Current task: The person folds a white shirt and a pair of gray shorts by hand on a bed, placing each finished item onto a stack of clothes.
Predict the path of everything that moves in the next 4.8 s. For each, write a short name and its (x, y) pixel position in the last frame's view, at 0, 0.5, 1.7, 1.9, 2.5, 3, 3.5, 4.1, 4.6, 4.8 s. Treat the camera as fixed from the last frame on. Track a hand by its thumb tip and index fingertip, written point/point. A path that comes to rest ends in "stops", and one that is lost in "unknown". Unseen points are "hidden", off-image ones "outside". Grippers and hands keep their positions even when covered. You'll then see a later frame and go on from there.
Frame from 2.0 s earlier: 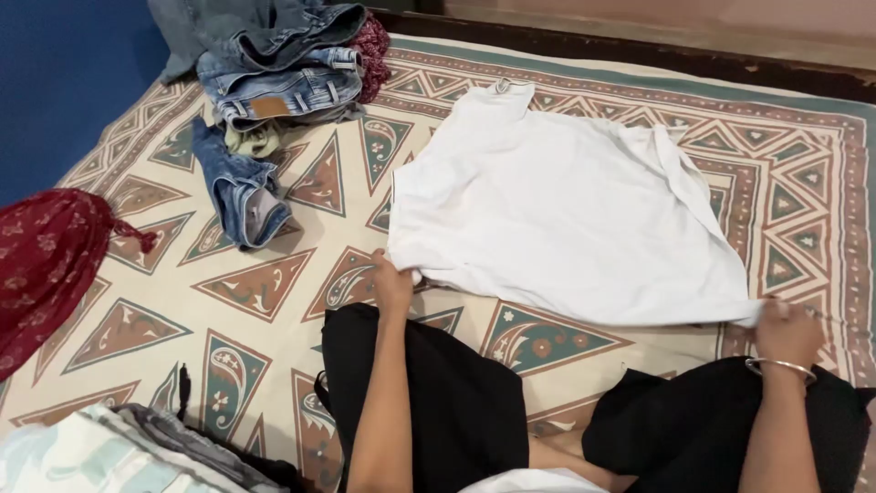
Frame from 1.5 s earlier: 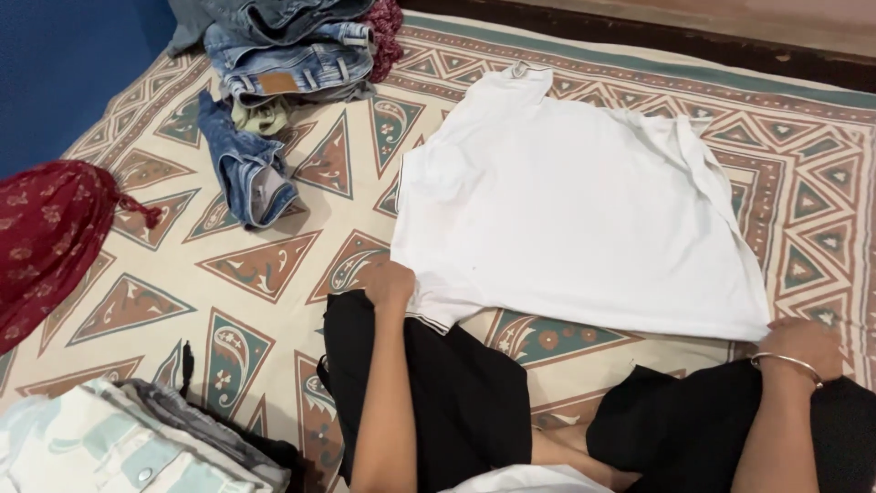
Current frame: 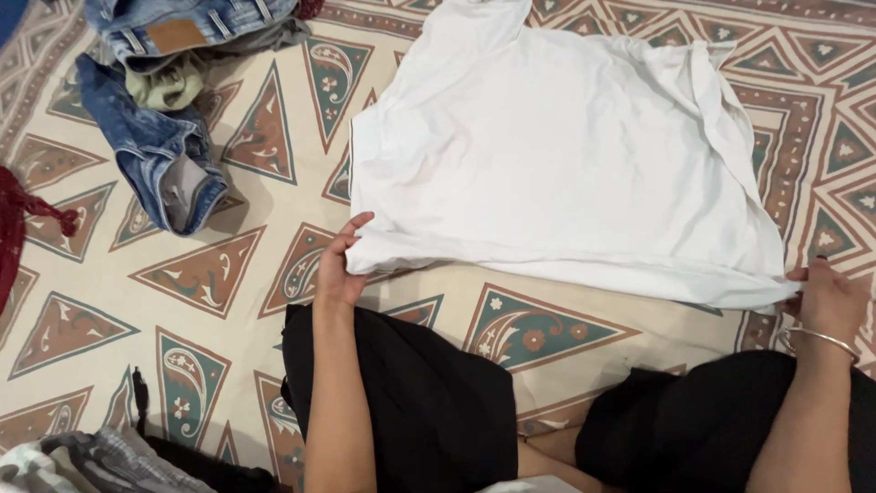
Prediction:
white polo shirt: (558, 157) (561, 160) (554, 167) (551, 171) (568, 167) (577, 176) (556, 169) (507, 139) (466, 157) (458, 132)
left hand: (356, 241)/(371, 214) (353, 233)/(329, 192) (333, 236)/(319, 237) (363, 232)/(344, 205) (367, 232)/(355, 223) (401, 287)/(411, 278) (376, 187)/(375, 215) (367, 164)/(379, 169) (318, 170)/(290, 155) (293, 170)/(256, 149)
right hand: (817, 263)/(795, 276) (817, 261)/(824, 249) (792, 287)/(809, 277) (777, 277)/(767, 247) (744, 280)/(731, 278) (746, 292)/(739, 282) (662, 253)/(643, 243) (383, 142)/(371, 120) (333, 107)/(330, 89) (332, 109)/(314, 72)

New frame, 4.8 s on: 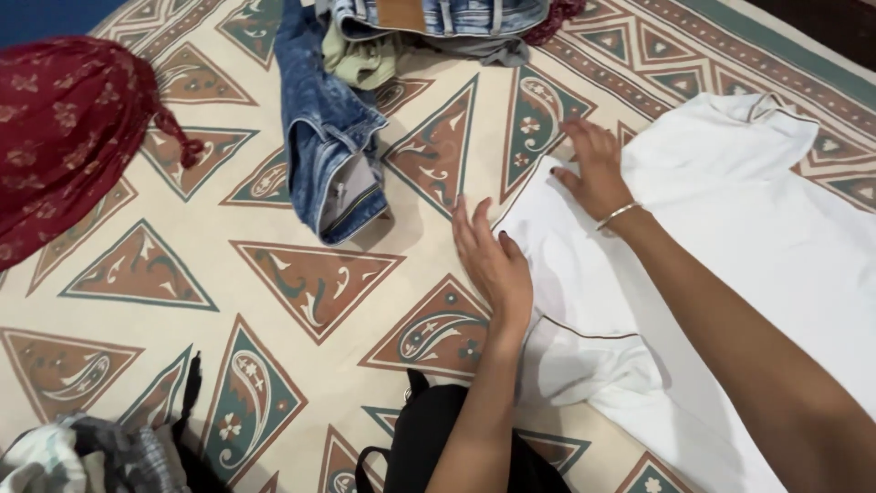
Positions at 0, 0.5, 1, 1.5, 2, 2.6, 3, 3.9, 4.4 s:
white polo shirt: (753, 301) (732, 297) (816, 343) (784, 367) (844, 380) (831, 359) (779, 337) (716, 346) (749, 380)
left hand: (504, 239)/(481, 203) (572, 265)/(586, 256) (591, 270)/(600, 258) (548, 383)/(510, 327) (575, 279)/(586, 248) (562, 239)/(551, 217) (514, 291)/(504, 273) (460, 281)/(452, 271) (634, 385)/(650, 379)
right hand: (555, 174)/(560, 129) (708, 113)/(733, 78) (804, 358)/(804, 341) outside outside outside outside outside outside

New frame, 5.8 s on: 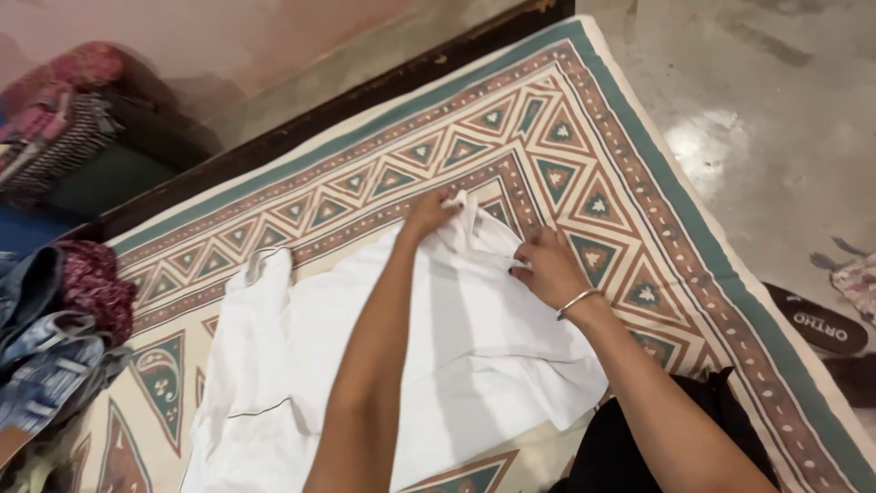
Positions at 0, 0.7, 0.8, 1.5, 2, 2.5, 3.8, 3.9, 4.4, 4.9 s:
white polo shirt: (411, 370) (437, 358) (441, 352) (402, 339) (440, 337) (428, 352) (400, 374) (402, 371) (428, 373) (394, 371)
left hand: (459, 207)/(451, 202) (478, 176)/(482, 159) (487, 166)/(485, 157) (486, 205)/(459, 175) (368, 452)/(378, 417) outside outside outside outside outside
right hand: (512, 270)/(515, 254) (568, 284)/(590, 286) (583, 302)/(614, 317) (617, 332)/(643, 342) (558, 362)/(598, 354) (604, 307)/(608, 289) (625, 344)/(632, 298) (622, 338)/(627, 302) (577, 336)/(563, 315) (297, 423)/(311, 389)

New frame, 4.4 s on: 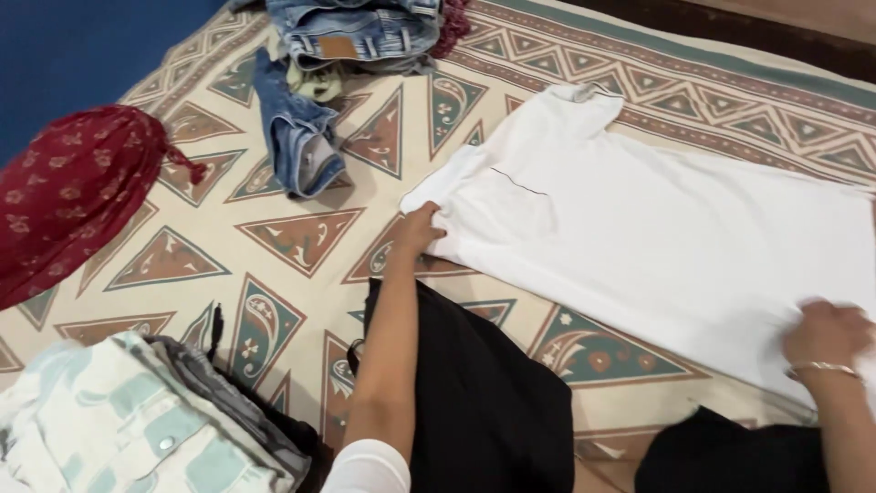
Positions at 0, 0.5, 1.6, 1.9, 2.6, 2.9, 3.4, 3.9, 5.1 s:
white polo shirt: (657, 246) (649, 222) (649, 221) (641, 223) (630, 227) (638, 228) (639, 223) (628, 218) (647, 235)
left hand: (444, 236)/(436, 211) (450, 226)/(438, 214) (445, 221)/(434, 215) (440, 220)/(429, 218) (453, 227)/(430, 209) (439, 233)/(429, 210) (428, 228)/(421, 207) (426, 222)/(423, 201) (529, 193)/(532, 179)
right hand: (799, 327)/(802, 305) (526, 199)/(547, 189) (521, 191)/(542, 180) (491, 254)/(482, 243) (766, 315)/(823, 298) (836, 374)/outside (820, 329)/(827, 317) (830, 382)/(858, 366) (747, 261)/(756, 237)

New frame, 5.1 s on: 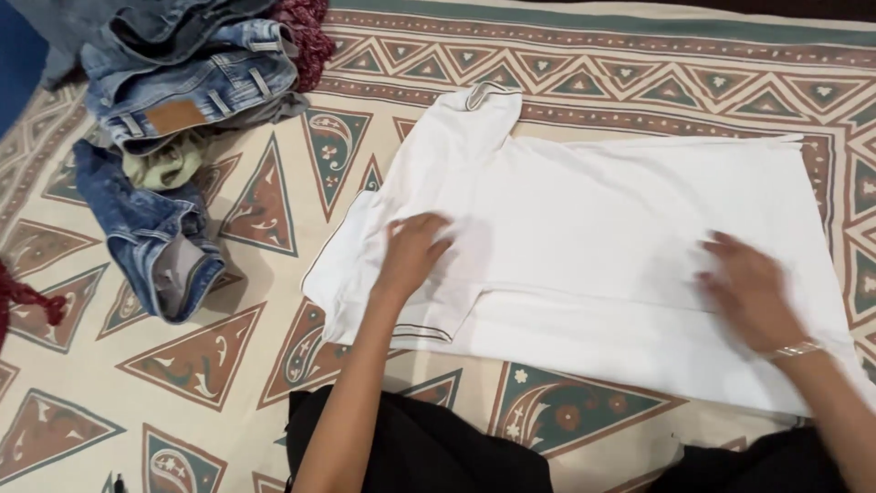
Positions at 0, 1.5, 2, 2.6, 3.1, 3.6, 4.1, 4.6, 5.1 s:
white polo shirt: (589, 260) (576, 265) (571, 291) (581, 286) (555, 286) (562, 287) (575, 281) stops
left hand: (448, 244)/(448, 226) (379, 165)/(386, 155) (362, 227)/(366, 209) (373, 240)/(367, 222) (372, 235)/(370, 226) (364, 261)/(374, 252) (377, 256)/(377, 253) (385, 251)/(367, 259) (377, 192)/(384, 178)
right hand: (699, 278)/(703, 246) (783, 215)/(774, 199) (809, 283)/(779, 272) (664, 235)/(634, 229) (466, 193)/(474, 185) (456, 316)/(421, 301) (467, 239)/(476, 230) (478, 237)/(500, 228) (485, 229)/(495, 227)

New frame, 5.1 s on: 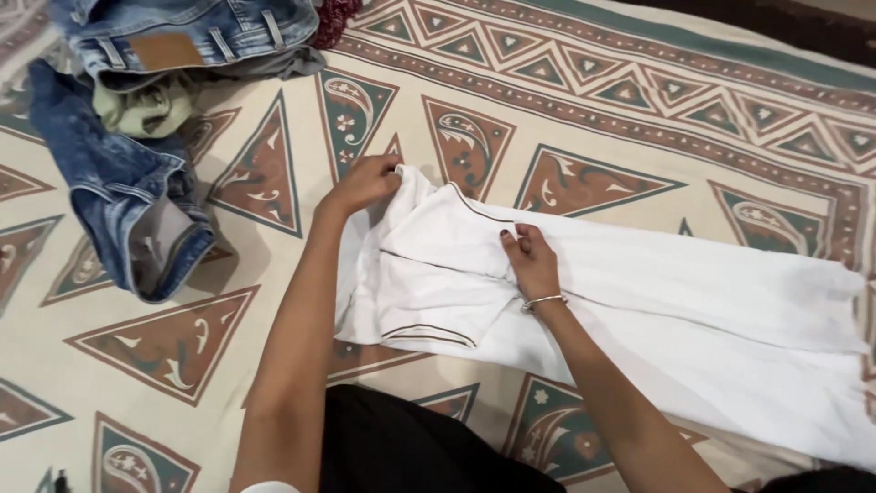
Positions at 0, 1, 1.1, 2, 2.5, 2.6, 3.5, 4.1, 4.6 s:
white polo shirt: (589, 301) (576, 303) (579, 305) (578, 302) (593, 301) (572, 291) (562, 296) (587, 308) (568, 297)
left hand: (393, 180)/(401, 166) (347, 187)/(338, 177) (327, 174)/(327, 161) (403, 216)/(391, 221) (451, 234)/(444, 200) (450, 236)/(439, 199) (578, 336)/(586, 313) (692, 381)/(701, 340) (791, 418)/(798, 380)
right hand: (504, 234)/(512, 232) (485, 245)/(511, 230) (484, 245)/(510, 228) (482, 221)/(497, 221) (550, 229)/(585, 204) (626, 254)/(677, 236) (782, 347)/(809, 354) (794, 338)/(834, 338) (781, 324)/(800, 331)

